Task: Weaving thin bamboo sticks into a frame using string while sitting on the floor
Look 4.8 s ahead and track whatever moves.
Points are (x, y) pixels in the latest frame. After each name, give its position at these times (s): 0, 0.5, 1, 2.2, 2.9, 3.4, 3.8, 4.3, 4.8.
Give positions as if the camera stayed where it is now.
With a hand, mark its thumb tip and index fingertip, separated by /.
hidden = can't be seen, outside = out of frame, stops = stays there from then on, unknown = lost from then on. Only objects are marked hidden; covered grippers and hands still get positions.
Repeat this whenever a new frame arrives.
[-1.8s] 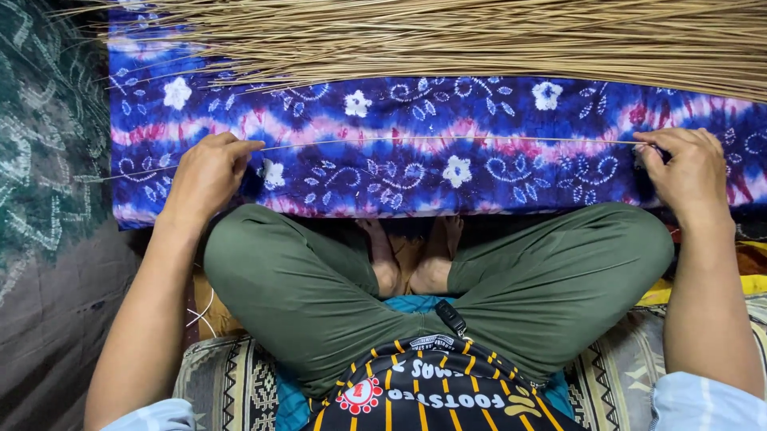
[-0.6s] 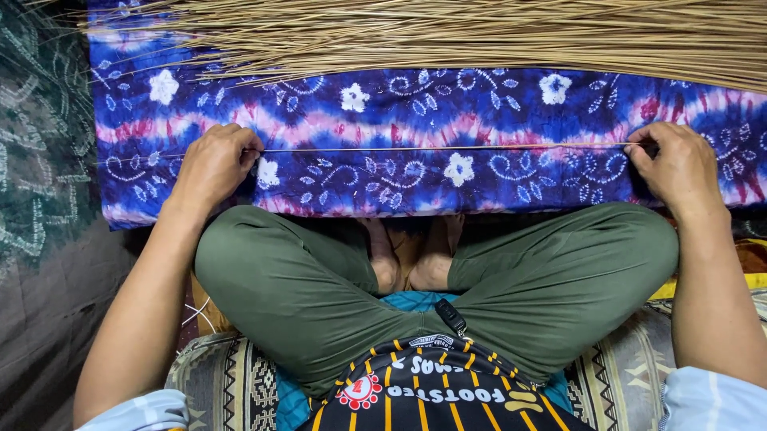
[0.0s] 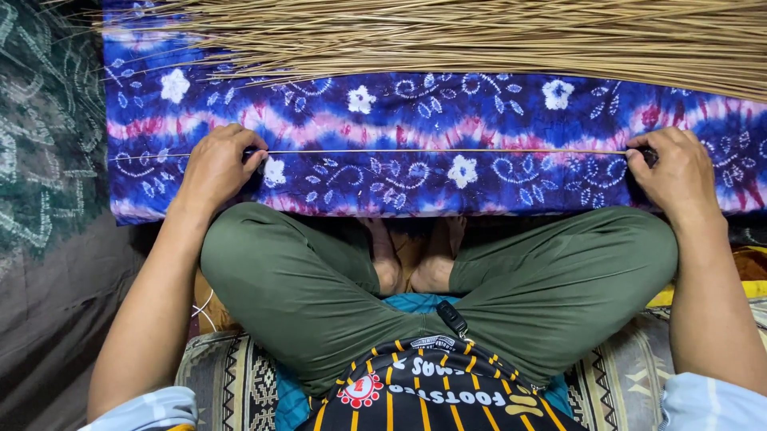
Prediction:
thin bamboo stick: hidden hidden hidden hidden outside (461, 72) (459, 68) (446, 65) (449, 65)
left hand: (260, 156)/(258, 148) (282, 122)/(282, 111) (377, 39)/(380, 29) (396, 19)/(389, 14) (337, 2)/outside (305, 91)/(306, 82) (312, 91)/(309, 85) (273, 88)/(277, 77) (291, 91)/(294, 78)
right hand: (635, 154)/(638, 148) (627, 124)/(631, 120) (549, 28)/(552, 21) (561, 14)/(562, 9) outside (653, 82)/(648, 77) (645, 77)/(640, 69) (643, 75)/(639, 72) (623, 86)/(615, 77)

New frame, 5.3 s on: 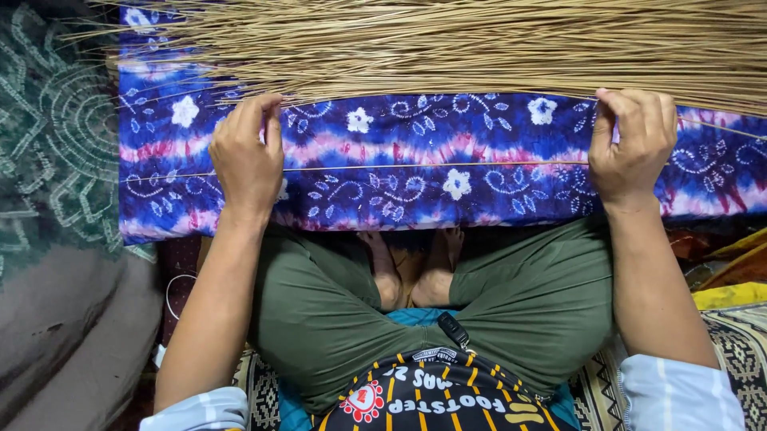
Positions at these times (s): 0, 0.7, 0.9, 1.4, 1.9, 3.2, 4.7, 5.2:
thin bamboo stick: (437, 83) (443, 90) (445, 98) (432, 127) (430, 127) (415, 119) stops
left hand: (276, 117)/(279, 99) (298, 116)/(305, 101) (315, 117)/(324, 108) (388, 140)/(399, 132) (379, 139)/(386, 133) (353, 123)/(352, 117) (349, 124)/(349, 121) (357, 126)/(358, 120)
right hand: (605, 99)/(602, 92) (596, 101)/(593, 98) (575, 104)/(569, 97) (414, 130)/(403, 135) (397, 135)/(394, 134) (375, 118)/(367, 117) (375, 114)/(368, 113) (369, 120)/(364, 118)

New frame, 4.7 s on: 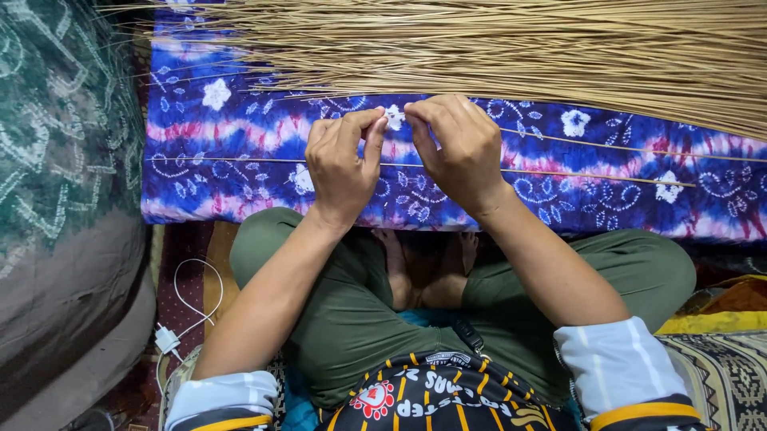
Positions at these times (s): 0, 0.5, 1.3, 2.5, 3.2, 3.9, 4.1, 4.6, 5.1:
thin bamboo stick: (455, 119) (454, 122) (454, 121) (436, 113) (428, 114) (427, 128) (429, 126) (425, 126) (422, 124)
left hand: (383, 118)/(384, 115) (391, 121)/(394, 115) (393, 120)/(396, 114) (378, 113)/(380, 105) (380, 116)/(382, 110) (409, 128)/(414, 118) (404, 126)/(409, 116) (403, 124)/(408, 110) (399, 125)/(404, 116)
right hand: (411, 110)/(406, 109) (404, 116)/(401, 113) (410, 116)/(404, 114) (428, 111)/(421, 107) (435, 115)/(430, 112) (422, 127)/(419, 124) stops

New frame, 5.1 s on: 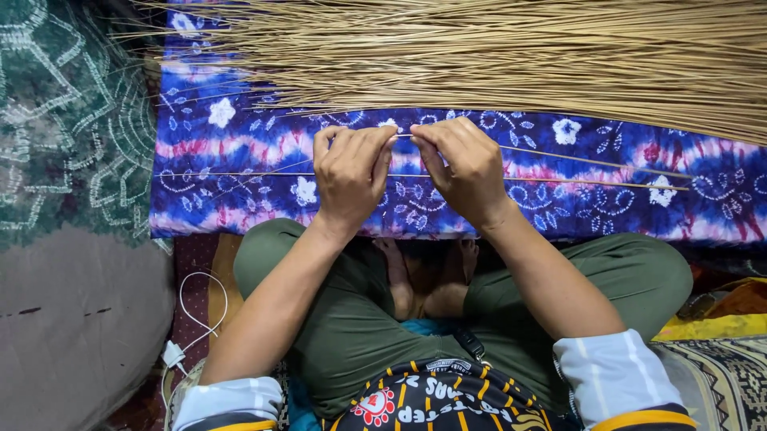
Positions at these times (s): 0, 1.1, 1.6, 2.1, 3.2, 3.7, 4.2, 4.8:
thin bamboo stick: (417, 136) (409, 136) (414, 144) (402, 133) (397, 137) (392, 150) (376, 142) (366, 159)
left hand: (395, 138)/(399, 129) (391, 139)/(392, 134) (401, 144)/(407, 135) (381, 135)/(385, 127) (389, 139)/(393, 134) (408, 147)/(411, 141) (394, 144)/(396, 140) (413, 155)/(419, 149)
right hand: (417, 134)/(412, 132) (423, 135)/(417, 134) (413, 144)/(409, 142) (434, 136)/(428, 135) (433, 140)/(427, 139) (418, 148)/(415, 146) (439, 145)/(434, 144) (438, 154)/(434, 152)

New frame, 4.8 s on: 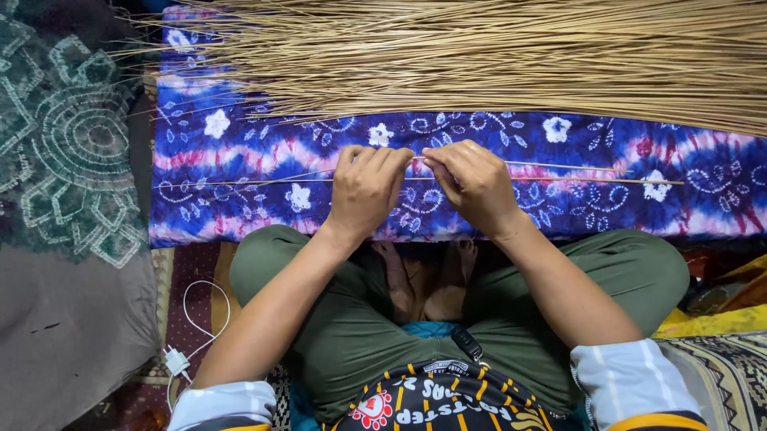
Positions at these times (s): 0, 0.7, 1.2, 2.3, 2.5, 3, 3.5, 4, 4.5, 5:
thin bamboo stick: (360, 164) (351, 161) (334, 164) (307, 176) (303, 173) (292, 177) (275, 180) (259, 172) (251, 165) (244, 183)
left hand: (406, 160)/(412, 154) (412, 160)/(414, 152) (405, 154)/(406, 153) (408, 161)/(412, 156) (402, 159)/(406, 155) (415, 170)/(423, 159) (405, 162)/(405, 161) (432, 169)/(427, 165) (439, 171)/(430, 169) (434, 171)/(425, 173)
right hand: (431, 158)/(427, 156) (436, 159)/(432, 157) (445, 156)/(441, 153) (445, 159)/(441, 157) (450, 156)/(447, 154) (449, 164)/(448, 164) (478, 158)/(475, 158) (468, 166)/(465, 166) (469, 166)/(468, 165) (471, 167)/(472, 163)

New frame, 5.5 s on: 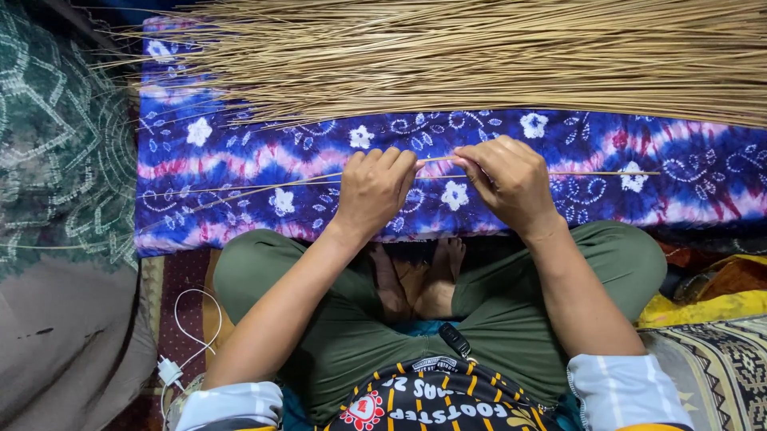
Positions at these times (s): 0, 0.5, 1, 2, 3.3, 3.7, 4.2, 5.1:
thin bamboo stick: (228, 200) (257, 177) (319, 168) (370, 148) (416, 124) (415, 116) (415, 95) (432, 82)
left hand: (416, 163)/(408, 166) (397, 160)/(400, 150) (405, 149)/(408, 142) (405, 145)/(409, 135) (356, 132)/(352, 127) (343, 126)/(340, 124) (320, 129)/(324, 119) (311, 117)/(310, 100)
right hand: (461, 158)/(458, 154) (494, 149)/(493, 146) (499, 147)/(495, 145) (506, 146)/(501, 138) (555, 126)/(552, 122) (567, 126)/(565, 121) (588, 128)/(585, 119) (585, 106)/(588, 90)

